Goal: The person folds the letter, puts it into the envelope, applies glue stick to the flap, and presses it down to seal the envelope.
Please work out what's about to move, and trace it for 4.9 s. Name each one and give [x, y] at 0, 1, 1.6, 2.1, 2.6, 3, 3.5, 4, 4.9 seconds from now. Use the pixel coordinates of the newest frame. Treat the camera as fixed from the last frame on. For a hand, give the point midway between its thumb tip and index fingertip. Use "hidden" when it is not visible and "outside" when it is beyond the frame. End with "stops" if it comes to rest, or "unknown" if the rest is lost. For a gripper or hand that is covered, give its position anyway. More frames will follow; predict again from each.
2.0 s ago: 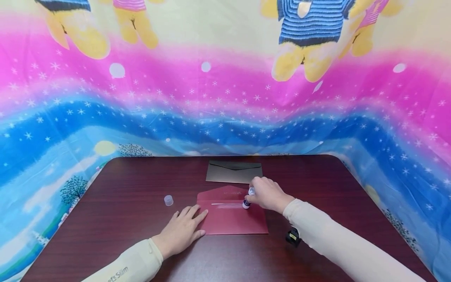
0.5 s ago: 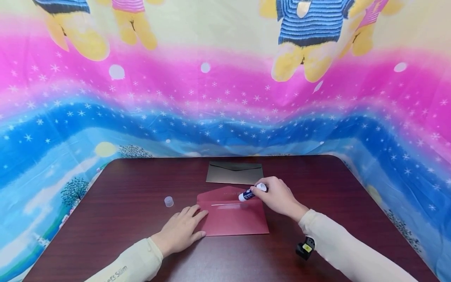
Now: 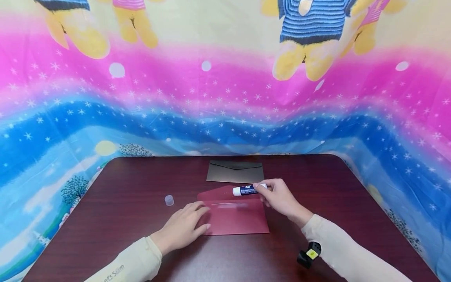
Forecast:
blue and white glue stick: [249, 190] [230, 193] [224, 198] [227, 202] [226, 202] [226, 203] [225, 202] [226, 203] [232, 203]
left hand: [211, 217] [226, 196] [223, 191] [226, 194] [226, 195] [226, 195] [225, 194] [225, 196] [200, 190]
right hand: [256, 191] [239, 198] [233, 209] [235, 219] [234, 218] [235, 216] [236, 214] [234, 216] [239, 210]

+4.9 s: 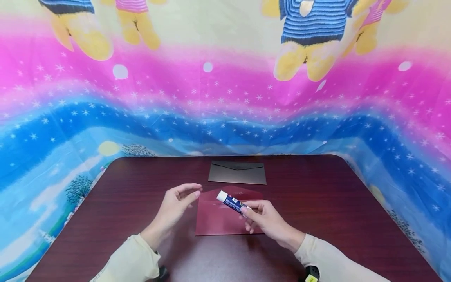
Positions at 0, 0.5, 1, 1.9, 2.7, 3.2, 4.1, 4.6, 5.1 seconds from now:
blue and white glue stick: [233, 203] [235, 204] [234, 208] [234, 206] [233, 204] [232, 208] [231, 219] [231, 220] [231, 223]
translucent glue stick cap: [171, 200] [171, 200] [171, 200] [182, 195] [202, 203] [210, 206] [215, 218] [215, 221] [215, 223]
left hand: [202, 190] [181, 185] [178, 197] [185, 194] [206, 204] [214, 207] [219, 223] [219, 224] [219, 227]
right hand: [240, 210] [241, 210] [239, 213] [241, 211] [240, 207] [238, 211] [236, 223] [235, 223] [235, 228]

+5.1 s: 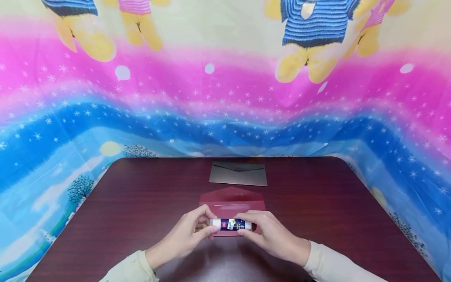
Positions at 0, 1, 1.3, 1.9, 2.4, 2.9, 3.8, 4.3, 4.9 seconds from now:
blue and white glue stick: [232, 224] [237, 224] [242, 218] [259, 206] [275, 200] [288, 198] [307, 201] stops
translucent glue stick cap: [216, 224] [225, 220] [230, 213] [249, 197] [266, 190] [281, 188] [303, 190] stops
left hand: [219, 228] [224, 219] [223, 220] [222, 222] [222, 223] stops
right hand: [236, 229] [238, 228] [242, 222] [259, 208] [275, 200] [289, 199] [309, 203] stops

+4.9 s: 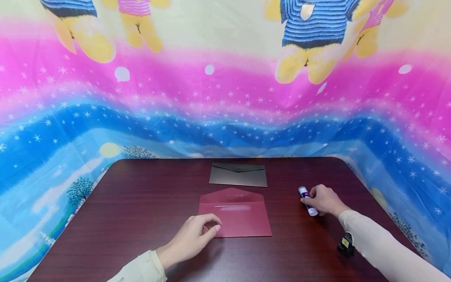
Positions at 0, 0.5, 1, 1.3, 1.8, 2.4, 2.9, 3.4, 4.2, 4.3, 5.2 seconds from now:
left hand: [223, 228] [221, 225] [217, 213] [213, 206] [213, 200] [218, 203] [221, 205] [221, 211] [224, 218] [224, 219] [245, 222]
right hand: [310, 202] [310, 196] [300, 187] [289, 189] [267, 194] [252, 203] [249, 205] [248, 211] [247, 216] stops

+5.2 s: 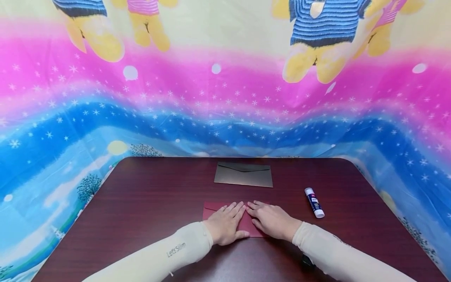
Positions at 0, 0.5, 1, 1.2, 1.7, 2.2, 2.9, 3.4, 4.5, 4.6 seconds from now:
left hand: [250, 222] [241, 223] [231, 223] [227, 223] [217, 222] stops
right hand: [252, 216] [250, 217] [251, 217] [251, 217] [251, 218] [248, 219] [219, 227] [224, 225] [253, 225] unknown

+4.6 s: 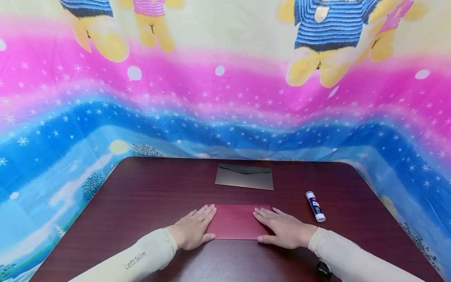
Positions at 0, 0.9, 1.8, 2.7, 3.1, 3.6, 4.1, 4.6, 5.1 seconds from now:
red envelope: [238, 222] [238, 221] [238, 222] [220, 217] [208, 215] [197, 210] [186, 205] [182, 198] [181, 190]
left hand: [218, 225] [218, 224] [228, 244] [210, 237] [198, 233] [188, 227] [177, 220] [174, 215] [174, 207]

